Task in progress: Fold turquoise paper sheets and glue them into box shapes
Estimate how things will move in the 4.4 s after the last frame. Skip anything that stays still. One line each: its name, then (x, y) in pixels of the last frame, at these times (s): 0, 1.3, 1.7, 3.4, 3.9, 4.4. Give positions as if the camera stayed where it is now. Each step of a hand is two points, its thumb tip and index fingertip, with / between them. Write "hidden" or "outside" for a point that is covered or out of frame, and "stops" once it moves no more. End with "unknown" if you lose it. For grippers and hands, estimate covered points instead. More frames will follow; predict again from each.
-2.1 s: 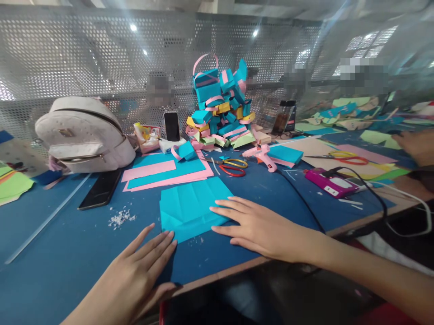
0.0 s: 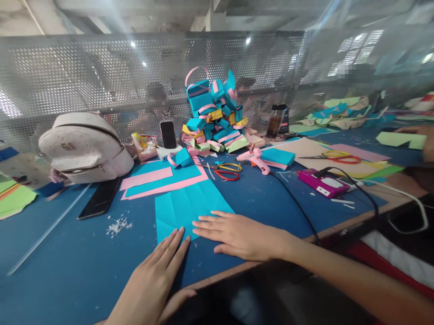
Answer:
turquoise creased paper sheet: (189, 209) (192, 215) (190, 210) (187, 204) (187, 200) (199, 217)
left hand: (194, 288)/(195, 239) (161, 287)/(169, 254) (187, 266)/(184, 242) (173, 236)/(192, 221) (163, 191)/(168, 185) (171, 226)/(181, 193)
right hand: (214, 253)/(193, 232) (240, 230)/(234, 218) (208, 252)/(198, 232) unknown

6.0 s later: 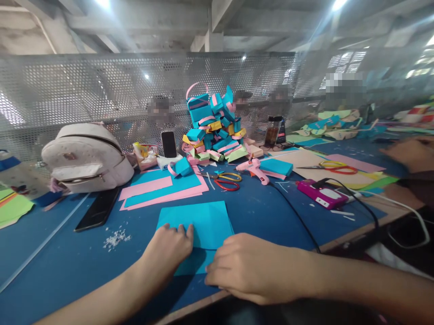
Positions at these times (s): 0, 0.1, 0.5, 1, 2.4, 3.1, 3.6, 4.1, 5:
turquoise creased paper sheet: (199, 233) (198, 236) (196, 217) (188, 222) (186, 192) (189, 204) (190, 207) (189, 208) (187, 210)
left hand: (177, 239)/(189, 231) (177, 226)/(181, 229) (178, 177)/(182, 170) (170, 179)/(176, 177) (166, 206)/(161, 216) (165, 223)/(163, 201) (192, 254)/(203, 228) (187, 258)/(196, 234) (181, 257)/(184, 240)

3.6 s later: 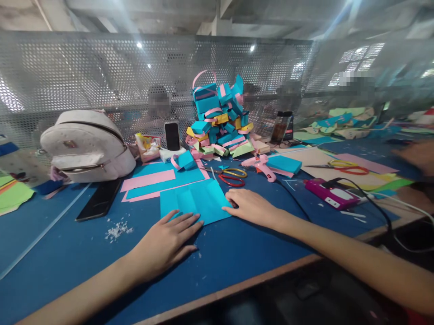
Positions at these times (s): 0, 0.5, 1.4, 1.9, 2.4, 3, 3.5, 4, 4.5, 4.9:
turquoise creased paper sheet: (194, 201) (193, 202) (192, 205) (195, 205) (195, 208) (193, 200) (200, 222) (214, 235) (189, 192) (186, 201)
left hand: (196, 249)/(207, 223) (191, 253)/(201, 229) (185, 253)/(187, 234) (160, 259)/(179, 237) (158, 241)/(169, 215) (166, 214)/(157, 179) (184, 301)/(207, 256) (176, 294)/(200, 244) (166, 190)/(166, 187) (165, 195)/(164, 193)
right hand: (225, 208)/(234, 208) (216, 234)/(212, 224) (218, 232)/(210, 211) (241, 240)/(224, 213) (231, 200)/(222, 192) (223, 196)/(218, 166) (242, 173)/(238, 188) (216, 199)/(220, 196) (211, 176)/(210, 177) (206, 192)/(202, 186)

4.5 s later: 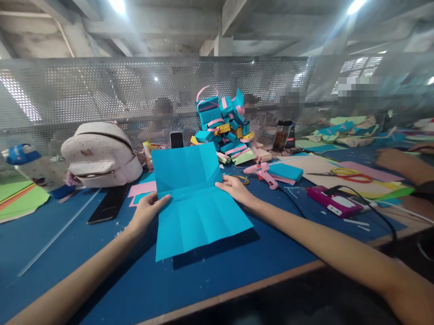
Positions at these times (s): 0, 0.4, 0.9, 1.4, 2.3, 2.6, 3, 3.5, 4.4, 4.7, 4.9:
turquoise creased paper sheet: (194, 197) (191, 206) (194, 209) (195, 212) (194, 211) (196, 211) (196, 217) (193, 222) (179, 199) (173, 189) (175, 188)
left hand: (173, 195)/(173, 193) (172, 200)/(171, 198) (177, 204)/(173, 197) (175, 207)/(171, 208) (177, 203)/(172, 202) (171, 199)/(166, 201) (177, 204)/(174, 201) (177, 203)/(167, 200) unknown
right hand: (214, 183)/(213, 183) (210, 197)/(206, 192) (209, 197)/(220, 199) (209, 199)/(226, 197) (208, 198)/(226, 199) (209, 197)/(222, 199) (208, 201)/(227, 201) (206, 206)/(226, 204) (179, 248)/(167, 220) (177, 228)/(181, 221) (168, 229)/(168, 222)

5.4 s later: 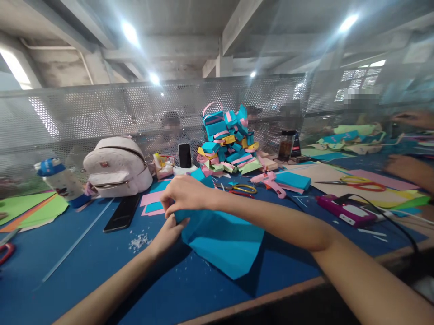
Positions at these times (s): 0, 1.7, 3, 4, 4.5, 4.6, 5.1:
turquoise creased paper sheet: (214, 230) (198, 211) (186, 195) (185, 196) (179, 195) (179, 193) (186, 187)
right hand: (166, 213)/(169, 211) (187, 165)/(187, 166) (199, 229)/(196, 223) (194, 214)/(206, 221) (197, 204)/(202, 220) (196, 203)/(202, 220) (207, 203)/(193, 186)

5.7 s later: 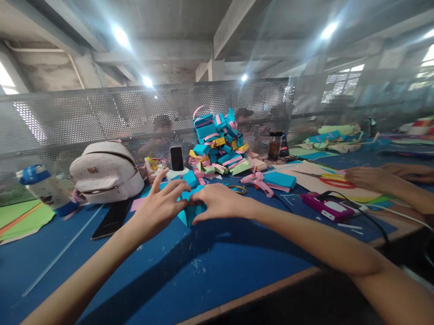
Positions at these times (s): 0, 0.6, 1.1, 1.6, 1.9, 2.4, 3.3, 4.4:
turquoise creased paper sheet: (189, 199) (193, 203) (201, 235) (204, 234) (205, 235) (203, 232) (204, 236) (204, 237)
left hand: (182, 202)/(187, 205) (190, 222)/(194, 202) (195, 229)/(193, 200) (202, 252)/(193, 201) (202, 251)/(196, 203) (204, 254)/(199, 206) (203, 259)/(200, 206) unknown
right hand: (193, 223)/(196, 210) (191, 227)/(200, 228) (193, 232)/(190, 229) (194, 227)/(194, 226) (195, 229)/(192, 229) (197, 244)/(187, 230) (195, 227)/(187, 221) (195, 239)/(188, 228)

